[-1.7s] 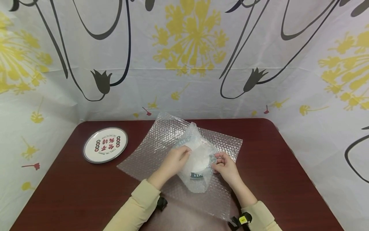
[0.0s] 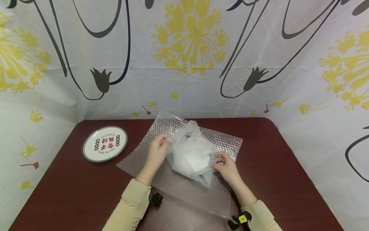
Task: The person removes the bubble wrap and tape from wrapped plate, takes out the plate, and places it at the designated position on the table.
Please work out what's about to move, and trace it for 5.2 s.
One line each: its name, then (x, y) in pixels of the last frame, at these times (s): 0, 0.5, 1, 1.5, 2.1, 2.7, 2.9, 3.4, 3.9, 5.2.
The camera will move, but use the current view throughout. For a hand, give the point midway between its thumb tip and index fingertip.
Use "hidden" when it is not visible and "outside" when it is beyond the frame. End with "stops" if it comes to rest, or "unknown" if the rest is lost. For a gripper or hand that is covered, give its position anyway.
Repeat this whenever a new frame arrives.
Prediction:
clear bubble wrap sheet: (192, 155) (189, 156) (186, 155) (185, 155) (185, 155) (184, 156) (183, 156) (183, 157) stops
left hand: (173, 138) (163, 136) (158, 136) (152, 135) (149, 136) (148, 138) (148, 138) (148, 139) (144, 141) (147, 152)

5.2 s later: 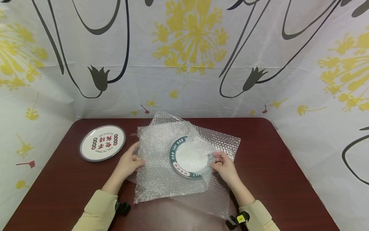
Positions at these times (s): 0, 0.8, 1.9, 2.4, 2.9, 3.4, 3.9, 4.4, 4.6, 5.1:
left hand: (145, 151) (149, 156) stops
right hand: (214, 160) (214, 160) (214, 155) (213, 154) (214, 156) (211, 162) (209, 165) (215, 163) (220, 160) (232, 155)

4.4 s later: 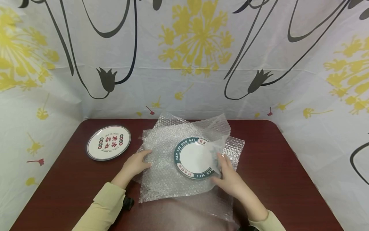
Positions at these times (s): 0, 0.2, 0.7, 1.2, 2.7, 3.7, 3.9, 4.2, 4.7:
right hand: (219, 165) (224, 162) (236, 157) (247, 153) (237, 167) (235, 167) stops

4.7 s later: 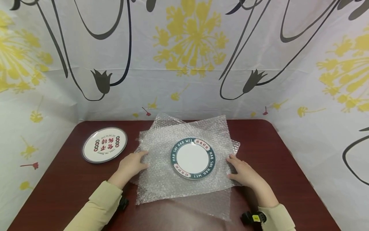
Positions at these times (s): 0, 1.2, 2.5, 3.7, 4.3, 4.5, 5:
left hand: (151, 159) (170, 150) (173, 154) (177, 159) (176, 159) (175, 158) (173, 155)

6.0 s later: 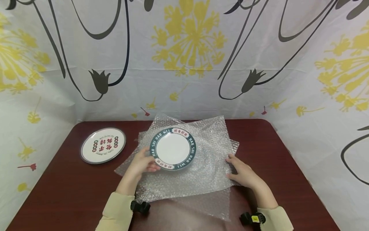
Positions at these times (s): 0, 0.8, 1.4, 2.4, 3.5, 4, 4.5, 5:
white plate with teal lettered rim: (173, 148) (155, 143) (139, 138) (111, 137) (100, 143) (102, 145) stops
left hand: (156, 154) (139, 152) (123, 150) (99, 153) (89, 159) (92, 160) (95, 160) (96, 161)

